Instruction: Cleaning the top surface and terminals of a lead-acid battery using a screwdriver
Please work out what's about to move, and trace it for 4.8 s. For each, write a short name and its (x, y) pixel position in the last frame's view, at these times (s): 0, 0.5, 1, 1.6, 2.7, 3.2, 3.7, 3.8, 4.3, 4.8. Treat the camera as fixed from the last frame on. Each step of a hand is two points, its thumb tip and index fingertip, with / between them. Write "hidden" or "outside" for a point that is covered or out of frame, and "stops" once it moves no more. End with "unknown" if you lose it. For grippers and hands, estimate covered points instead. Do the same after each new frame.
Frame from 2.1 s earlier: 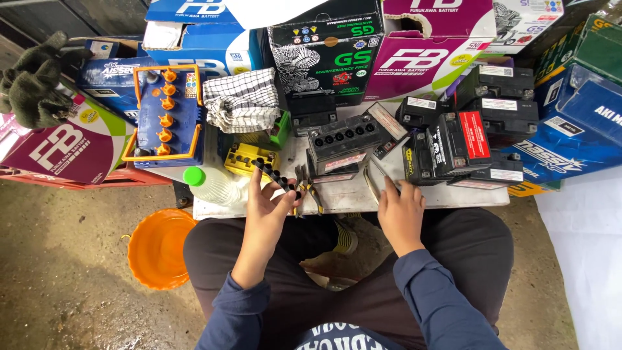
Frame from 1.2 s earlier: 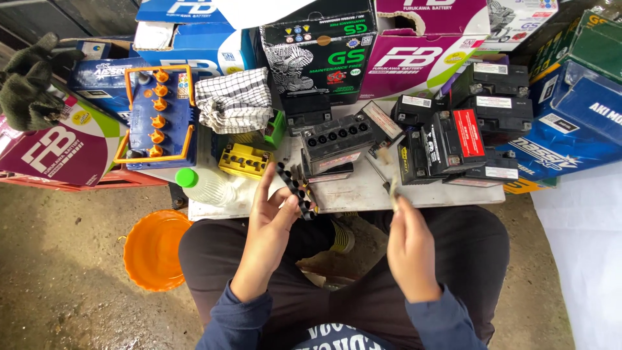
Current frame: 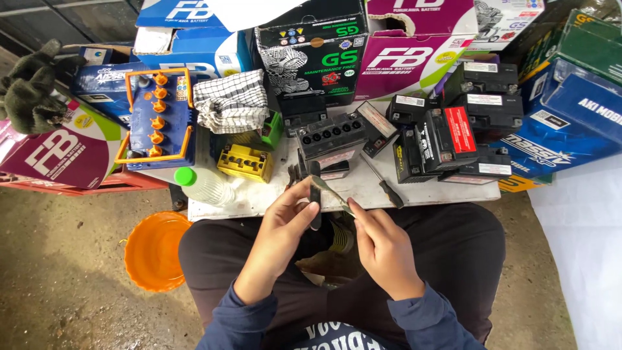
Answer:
black battery cap strip: (315, 195) (326, 205) (310, 190) (316, 185) (285, 175) (294, 187) (308, 197) (308, 195) (310, 189) (307, 190)
worn toothbrush: (338, 199) (348, 183) (330, 212) (328, 190) (321, 220) (323, 221) (327, 207) (323, 199) (327, 204) (325, 213)
left hand: (317, 207)/(316, 178) (318, 212)/(322, 188) (303, 198)/(304, 173) (311, 195)/(305, 174) (283, 191)/(273, 170) (294, 205)/(283, 182) (305, 212)/(294, 190) (305, 209)/(298, 188) (306, 202)/(298, 181) (301, 198)/(297, 178)
right hand: (359, 223)/(351, 201) (362, 215)/(357, 190) (348, 240)/(341, 215) (345, 223)/(340, 198) (342, 253)/(332, 229) (343, 256)/(336, 229) (345, 243)/(338, 216) (342, 237)/(336, 209) (345, 242)/(340, 215) (344, 244)/(338, 220)

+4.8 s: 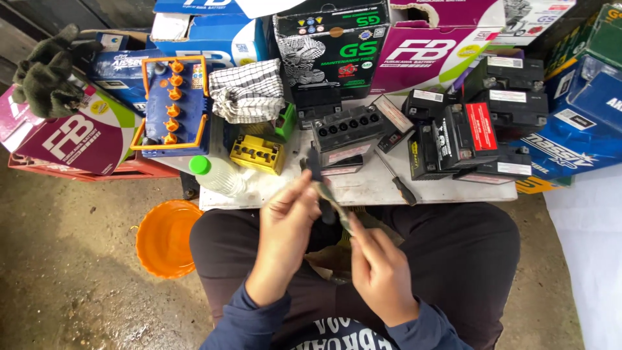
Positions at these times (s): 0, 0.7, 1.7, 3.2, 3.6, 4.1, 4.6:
black battery cap strip: (320, 185) (337, 202) (323, 192) (309, 185) (275, 167) (261, 148) (254, 150)
worn toothbrush: (338, 209) (352, 216) (340, 207) (346, 203) (336, 206) (369, 191) (380, 181)
left hand: (314, 193)/(310, 173) (334, 206)/(342, 202) (320, 194)/(321, 167) (306, 189)/(309, 177) (274, 168)/(271, 160) (263, 156)/(257, 143) (261, 159)/(253, 146)
right hand: (356, 242)/(351, 217) (370, 240)/(363, 216) (356, 236)/(350, 213) (359, 236)/(355, 212) (354, 237)/(347, 216) (378, 223)/(375, 203) (387, 215)/(386, 195)

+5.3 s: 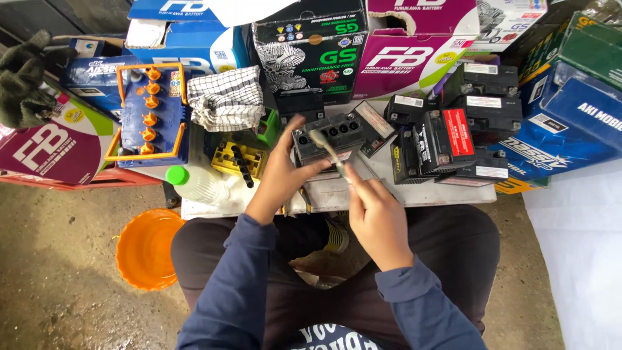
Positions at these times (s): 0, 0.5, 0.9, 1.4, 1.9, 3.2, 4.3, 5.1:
worn toothbrush: (333, 157) (364, 156) (364, 150) (320, 170) (364, 156) (314, 169) (344, 153) (317, 162)
left hand: (331, 165)/(303, 117) (336, 172)/(306, 139) (333, 171)/(304, 140) (332, 168)/(299, 137) stops
right hand: (353, 190)/(345, 169) (379, 192)/(374, 168) (379, 188)/(375, 164) (342, 210)/(331, 183) (379, 191)/(373, 169) (339, 209)/(326, 182) (359, 190)/(351, 164) (339, 195)/(322, 164)

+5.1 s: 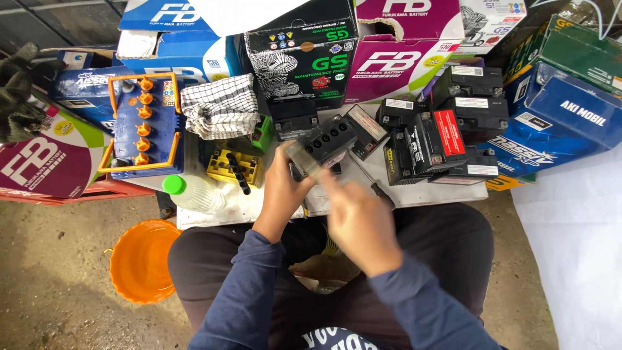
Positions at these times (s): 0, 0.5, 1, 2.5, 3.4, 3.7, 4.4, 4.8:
worn toothbrush: (313, 169) (348, 144) (319, 160) (335, 180) (351, 162) (347, 163) (349, 153) (343, 166)
left hand: (324, 172)/(294, 141) (328, 171)/(295, 142) (325, 173)/(295, 143) (328, 176)/(296, 144) (331, 172)/(295, 151) (332, 171)/(293, 153) (329, 185)/(296, 156) (329, 185)/(295, 156)
right hand: (336, 200)/(319, 171) (366, 177)/(357, 153) (344, 194)/(329, 172) (357, 209)/(347, 191) (354, 190)/(356, 172) (344, 198)/(348, 178) (344, 189)/(349, 170) (340, 201)/(341, 183)

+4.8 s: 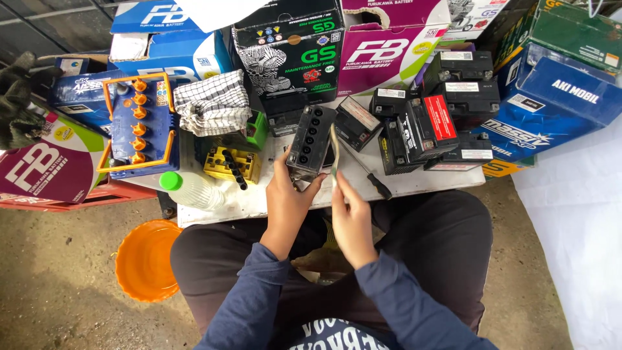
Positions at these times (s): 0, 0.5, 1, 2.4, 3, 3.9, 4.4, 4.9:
worn toothbrush: (336, 156) (337, 155) (335, 160) (328, 174) (339, 149) (336, 156) (339, 165) (344, 168)
left hand: (323, 175)/(288, 148) (322, 178)/(290, 150) (324, 176)/(288, 151) (322, 177)/(291, 151) (321, 176)/(288, 152) (330, 190)/(294, 156) (319, 185)/(290, 101) (329, 173)/(265, 117)
right hand: (334, 190)/(335, 172) (335, 190)/(337, 171) (335, 196)/(334, 178) (325, 214)/(325, 194) (334, 181)/(334, 166) (345, 189)/(341, 170) (347, 199)/(343, 180) (348, 208)/(347, 188)

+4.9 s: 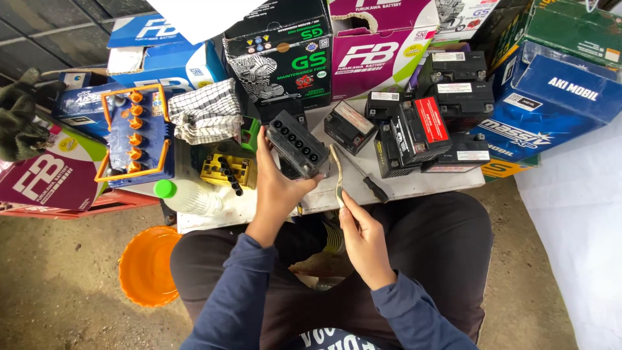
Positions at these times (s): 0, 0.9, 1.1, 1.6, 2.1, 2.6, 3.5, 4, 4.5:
worn toothbrush: (339, 173) (338, 160) (329, 183) (332, 167) (332, 173) (332, 183) (333, 168) (331, 171) (333, 187)
left hand: (323, 178)/(259, 124) (312, 169)/(276, 111) (309, 168)/(273, 120) (311, 169)/(273, 117) (312, 168)/(273, 119) stops
right hand: (343, 212)/(342, 193) (340, 199)/(340, 179) (328, 224)/(329, 204) (328, 205)/(331, 186) (326, 208)/(331, 191) (325, 215)/(328, 200) (328, 202)/(331, 183) (324, 204)/(329, 190) (326, 218)/(330, 202)

